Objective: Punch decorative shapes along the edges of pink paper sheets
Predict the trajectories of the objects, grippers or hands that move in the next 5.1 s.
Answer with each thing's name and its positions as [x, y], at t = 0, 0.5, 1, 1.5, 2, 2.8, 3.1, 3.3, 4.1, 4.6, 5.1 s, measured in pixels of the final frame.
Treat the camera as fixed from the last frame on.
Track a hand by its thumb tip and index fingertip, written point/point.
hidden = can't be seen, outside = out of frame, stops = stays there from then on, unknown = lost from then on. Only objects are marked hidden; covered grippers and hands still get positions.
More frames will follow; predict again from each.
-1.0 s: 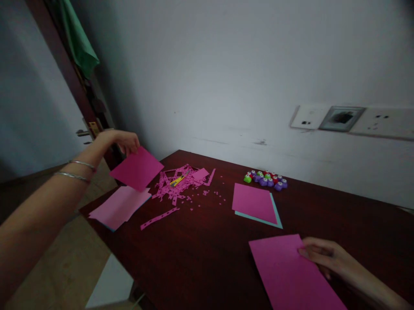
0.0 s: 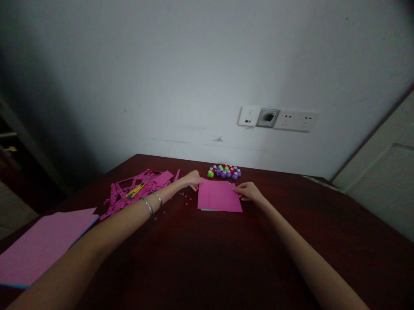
pink paper sheet: [224, 195] [221, 196] [222, 196] [229, 186] [230, 188] [230, 184] [230, 184] [231, 186] stops
stack of pink and light blue paper: [213, 209] [213, 209] [222, 211] [234, 197] [237, 192] [237, 186] [237, 187] [237, 189] [241, 194] stops
left hand: [204, 184]/[203, 185] [210, 180]/[206, 177] [217, 184]/[217, 184] [224, 185]/[224, 182] [223, 185]/[219, 173] [219, 184]/[222, 179] [222, 183]/[220, 176] [219, 183]/[220, 177] [219, 191]/[221, 185] stops
right hand: [234, 187]/[234, 188] [233, 198]/[236, 184] [233, 202]/[235, 185] [237, 189]/[240, 182] [238, 191]/[239, 184] [240, 191]/[240, 183] [239, 193]/[241, 186] [241, 198]/[242, 190] [241, 196]/[243, 190] [242, 197]/[243, 191] [243, 198]/[242, 194]

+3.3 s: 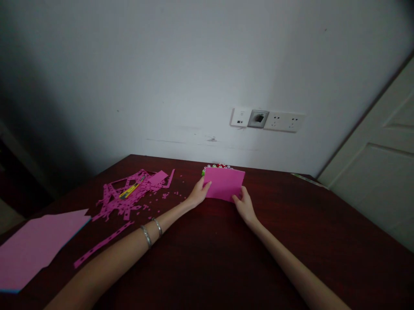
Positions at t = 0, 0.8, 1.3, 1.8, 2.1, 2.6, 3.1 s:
pink paper sheet: [224, 184] [225, 188] [225, 188] [225, 187] [225, 188] [216, 205] [217, 204]
stack of pink and light blue paper: [224, 184] [226, 188] [226, 188] [226, 187] [227, 189] [216, 207] hidden
left hand: [212, 182]/[213, 176] [212, 189]/[214, 183] [210, 190]/[214, 184] [211, 191]/[214, 186] [210, 190]/[213, 187] [202, 205]/[208, 203] [204, 206]/[201, 189]
right hand: [233, 195]/[234, 188] [233, 193]/[235, 188] [234, 195]/[235, 189] [235, 195]/[234, 191] [235, 195]/[235, 193] [230, 210]/[231, 195] [230, 209]/[235, 197]

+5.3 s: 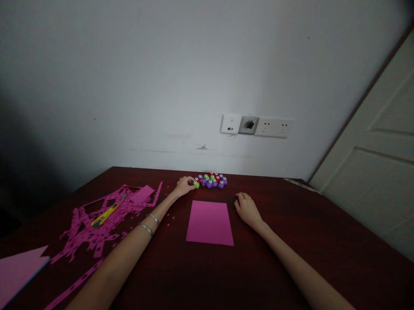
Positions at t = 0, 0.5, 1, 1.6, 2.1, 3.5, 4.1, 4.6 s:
green craft punch: hidden [197, 185] [197, 186] [217, 191] [222, 198] [230, 202] stops
right hand: [238, 200]/[236, 196] [238, 200]/[236, 196] [238, 200]/[236, 197] [226, 200]/[223, 190] [224, 204]/[221, 198] [231, 206]/[231, 203] stops

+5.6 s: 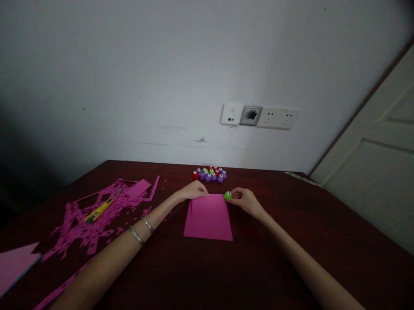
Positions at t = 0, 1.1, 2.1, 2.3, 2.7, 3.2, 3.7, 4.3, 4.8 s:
left hand: [207, 196]/[208, 198] [208, 197]/[210, 200] [220, 222]/[214, 201] [221, 222]/[213, 200] [223, 209]/[216, 193] [219, 190]/[217, 201] [228, 190]/[220, 205] [228, 198]/[219, 206] [230, 198]/[217, 205]
right hand: [228, 200]/[230, 197] [226, 205]/[225, 200] [227, 205]/[225, 200] [227, 205]/[224, 200] [230, 191]/[232, 198] [223, 193]/[232, 208] [222, 195]/[232, 208] [223, 200]/[230, 208] [223, 199]/[230, 207]

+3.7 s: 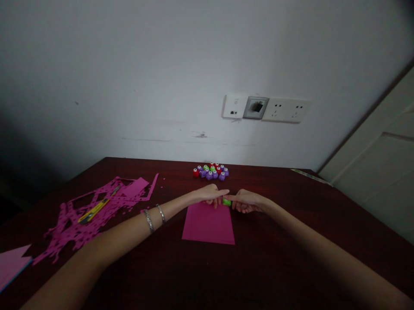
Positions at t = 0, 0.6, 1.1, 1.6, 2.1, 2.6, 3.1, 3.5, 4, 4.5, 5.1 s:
green craft punch: [227, 201] [226, 202] [226, 201] [226, 202] [227, 204] [226, 204] [226, 202] [227, 201] [238, 198] stops
left hand: [230, 190]/[221, 205] [229, 199]/[220, 206] [232, 198]/[217, 206] [233, 200]/[216, 203] [223, 195]/[218, 197] [220, 212]/[215, 206] [219, 211]/[215, 206] [219, 211]/[215, 206] [219, 211]/[215, 206] [219, 212]/[214, 206] [192, 177]/[188, 170]
right hand: [224, 195]/[233, 209] [224, 200]/[231, 209] [224, 200]/[232, 208] [224, 199]/[232, 209] [222, 198]/[235, 205] [229, 192]/[235, 203] [229, 206]/[227, 198] [230, 203]/[228, 201] [241, 200]/[239, 198] [251, 194]/[248, 189] [254, 192]/[253, 190]

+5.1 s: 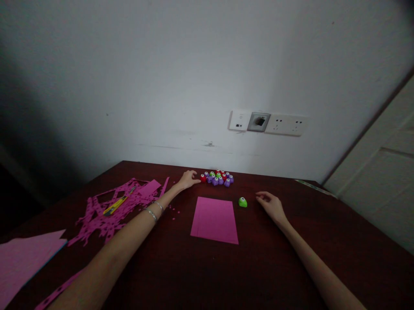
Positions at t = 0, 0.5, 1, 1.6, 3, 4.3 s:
red craft punch: [203, 178] [203, 178] [203, 178] [203, 176] [226, 200] [240, 203]
left hand: [200, 181]/[197, 175] [202, 182]/[200, 177] [203, 181]/[201, 174] [205, 178]/[203, 176] [227, 207]/[225, 201] [208, 211]/[206, 200]
right hand: [258, 197]/[256, 196] [259, 198]/[256, 196] [258, 198]/[256, 197] [259, 199]/[256, 197] [232, 207]/[229, 200] [241, 208]/[242, 208]

